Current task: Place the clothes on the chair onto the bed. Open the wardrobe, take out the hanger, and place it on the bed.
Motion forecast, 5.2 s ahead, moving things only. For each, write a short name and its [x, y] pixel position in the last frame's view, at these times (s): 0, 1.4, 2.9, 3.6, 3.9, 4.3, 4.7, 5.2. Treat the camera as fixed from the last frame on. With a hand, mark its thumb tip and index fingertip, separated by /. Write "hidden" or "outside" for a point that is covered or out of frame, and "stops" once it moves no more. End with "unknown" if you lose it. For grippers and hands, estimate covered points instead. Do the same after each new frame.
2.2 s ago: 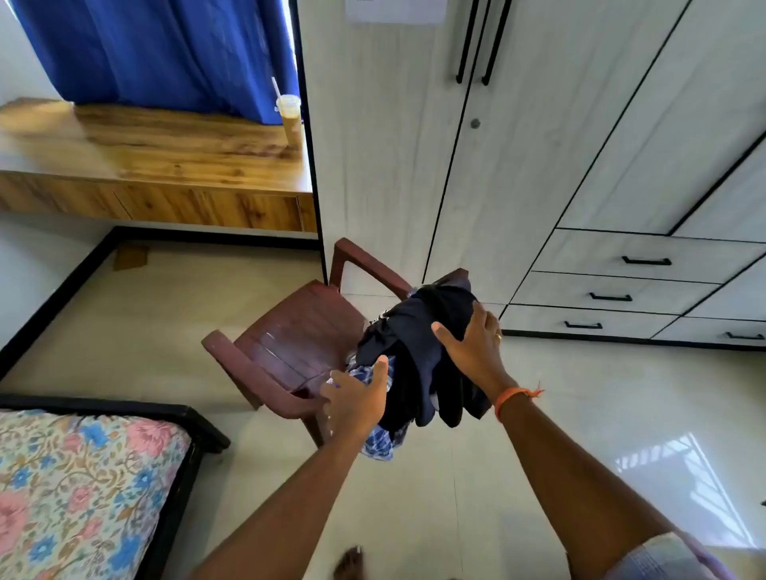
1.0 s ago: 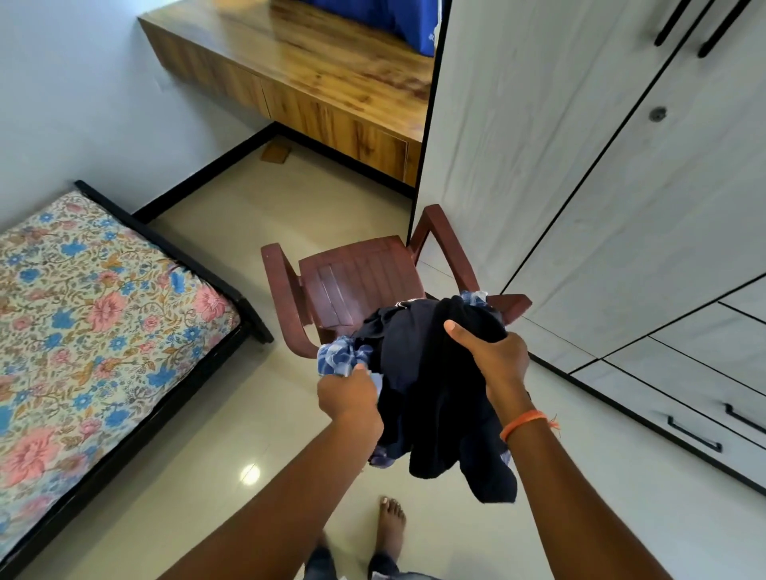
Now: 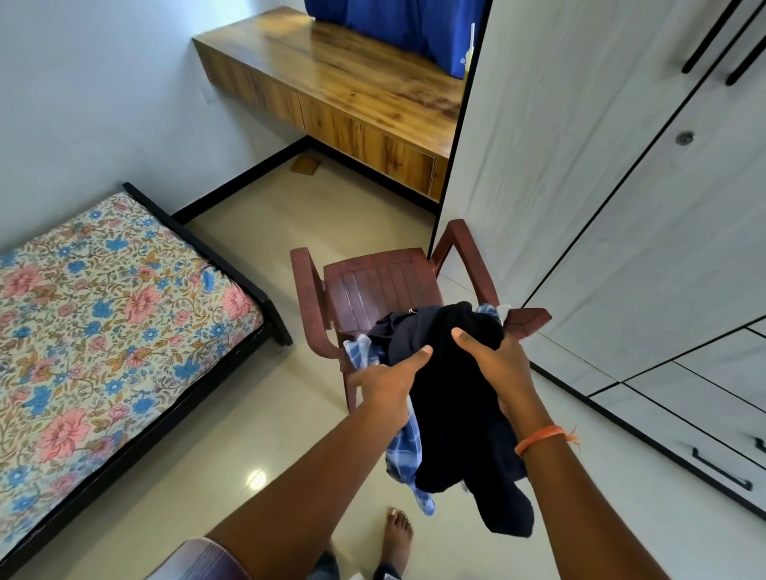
pile of dark and plaid clothes: [445, 401] [198, 301] outside outside outside outside outside hidden
black T-shirt with white print: [405, 332] [91, 224] outside outside outside outside hidden hidden
left hand: [433, 341]/[373, 369] outside/[15, 245] outside outside outside outside outside [252, 185]/[250, 185]
right hand: [454, 328]/[479, 332] [29, 198]/[103, 187] outside outside outside outside [23, 243]/[21, 247] [273, 179]/[273, 184]

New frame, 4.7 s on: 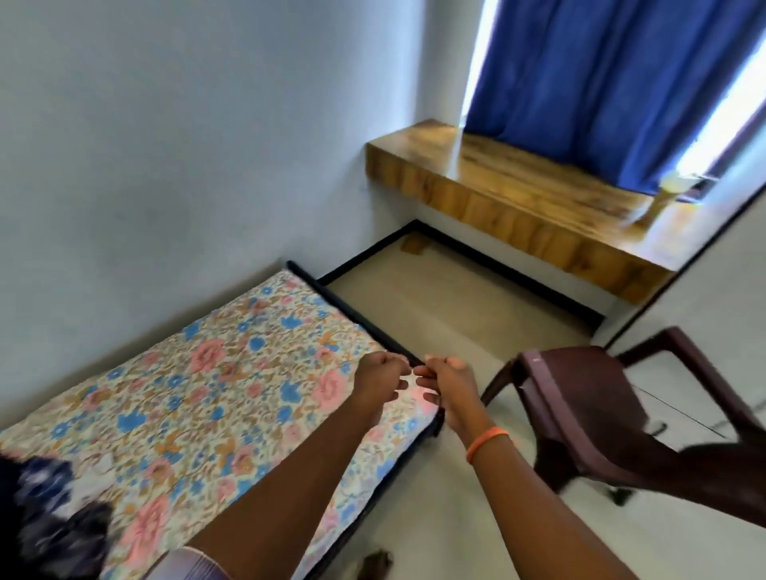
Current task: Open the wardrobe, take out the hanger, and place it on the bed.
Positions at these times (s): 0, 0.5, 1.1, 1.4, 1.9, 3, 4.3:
left hand: [405, 368]/[409, 366] [660, 319]/[668, 321] outside outside outside outside outside
right hand: [426, 361]/[421, 365] [717, 321]/[705, 324] outside outside outside outside outside

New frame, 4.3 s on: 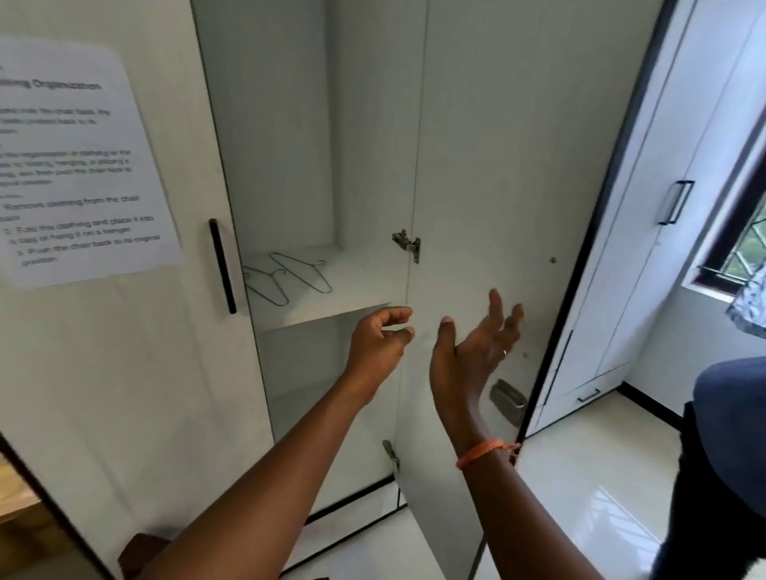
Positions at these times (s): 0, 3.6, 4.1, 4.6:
bunch of green and wire hangers: [281, 277] [275, 257] [272, 264] [274, 264]
left hand: [412, 327]/[411, 308] [269, 259]/[265, 264] [264, 275]/[256, 278] [287, 281]/[264, 281]
right hand: [447, 323]/[490, 291] [280, 275]/[276, 277] [282, 277]/[275, 274] [302, 268]/[307, 263]

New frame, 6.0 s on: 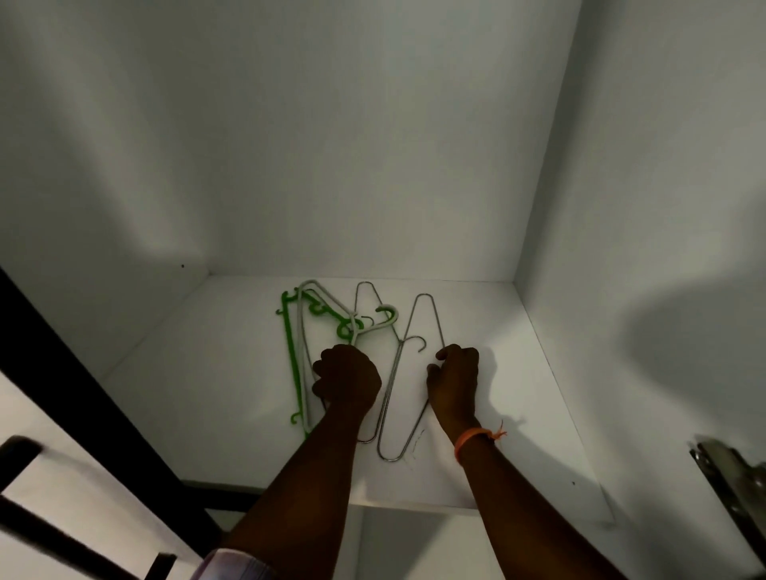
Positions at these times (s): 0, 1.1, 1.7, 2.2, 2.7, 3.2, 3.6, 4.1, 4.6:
bunch of green and wire hangers: [359, 353] [400, 348] [414, 355] [440, 347] [376, 506] outside hidden hidden hidden
white plastic hanger: [326, 347] [388, 344] [407, 355] [436, 348] [369, 512] outside hidden hidden hidden
left hand: [357, 363]/[340, 362] [421, 367]/[404, 355] [432, 388]/[424, 379] [446, 391]/[448, 386] [384, 534]/[396, 540] outside unknown
right hand: [437, 369]/[440, 357] [454, 351]/[448, 357] [480, 359]/[467, 357] [425, 357]/[417, 363] [360, 476]/[345, 483] outside unknown

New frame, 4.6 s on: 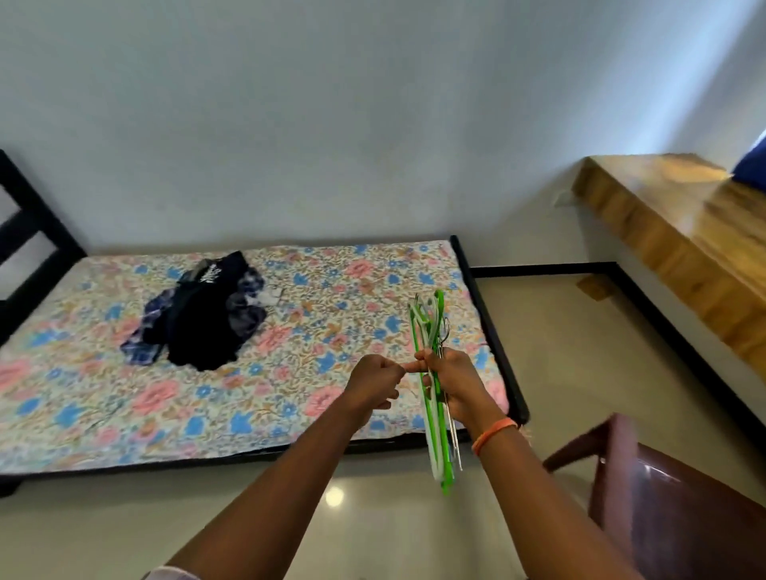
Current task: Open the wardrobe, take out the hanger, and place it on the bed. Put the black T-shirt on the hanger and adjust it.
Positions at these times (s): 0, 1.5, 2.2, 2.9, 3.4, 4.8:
bunch of green and wire hangers: [436, 383] [406, 307] [419, 307] [411, 295] stops
black T-shirt with white print: [206, 285] [206, 285] [206, 285] [206, 285] [206, 285] [263, 229]
white plastic hanger: [427, 385] [402, 301] [415, 303] hidden hidden hidden
left hand: [401, 366]/[402, 378] [402, 309]/[399, 308] [403, 317]/[402, 313] [225, 295]/[217, 293] [190, 295]/[172, 298] [229, 220]/[224, 206]
right hand: [424, 349]/[416, 359] [417, 297]/[418, 302] [427, 301]/[440, 300] [263, 295]/[271, 295] [207, 292]/[213, 293] [242, 181]/[238, 190]

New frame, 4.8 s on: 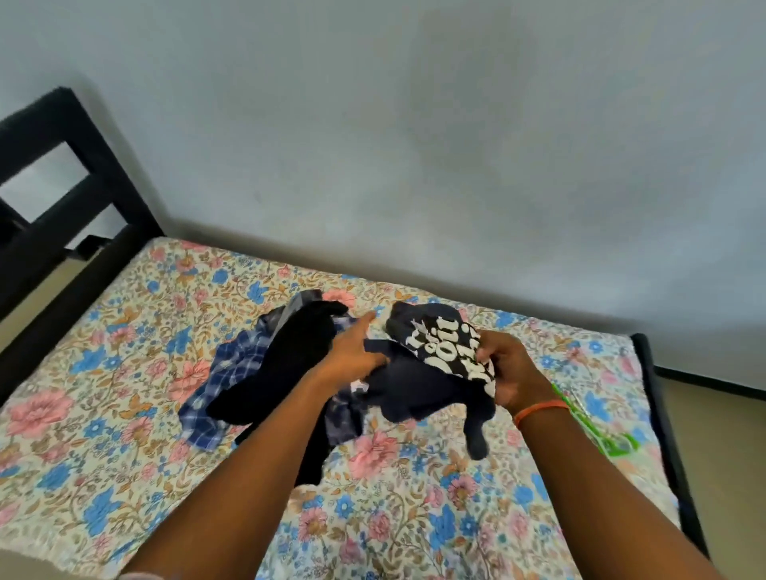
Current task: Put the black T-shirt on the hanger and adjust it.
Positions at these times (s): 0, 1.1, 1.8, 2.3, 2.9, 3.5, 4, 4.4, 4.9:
black T-shirt with white print: [431, 365] [530, 436] [493, 396] [528, 393] [506, 386] [507, 450] [531, 450] [521, 451] [543, 451]
white plastic hanger: hidden hidden hidden hidden hidden hidden [600, 449] [588, 454] [639, 415]
left hand: [388, 358]/[378, 314] [626, 321]/[620, 334] [602, 318]/[590, 313] [500, 293]/[511, 292] [524, 305]/[520, 306] [555, 423]/[532, 414] [576, 419]/[573, 428] [566, 424]/[560, 433] [580, 410]/[575, 421]
right hand: [466, 362]/[432, 336] [625, 349]/[602, 339] [597, 332]/[600, 322] [663, 324]/[648, 312] [714, 366]/[687, 353] [599, 450]/[595, 456] [621, 466]/[625, 462] [616, 460]/[616, 450] [654, 439]/[661, 434]

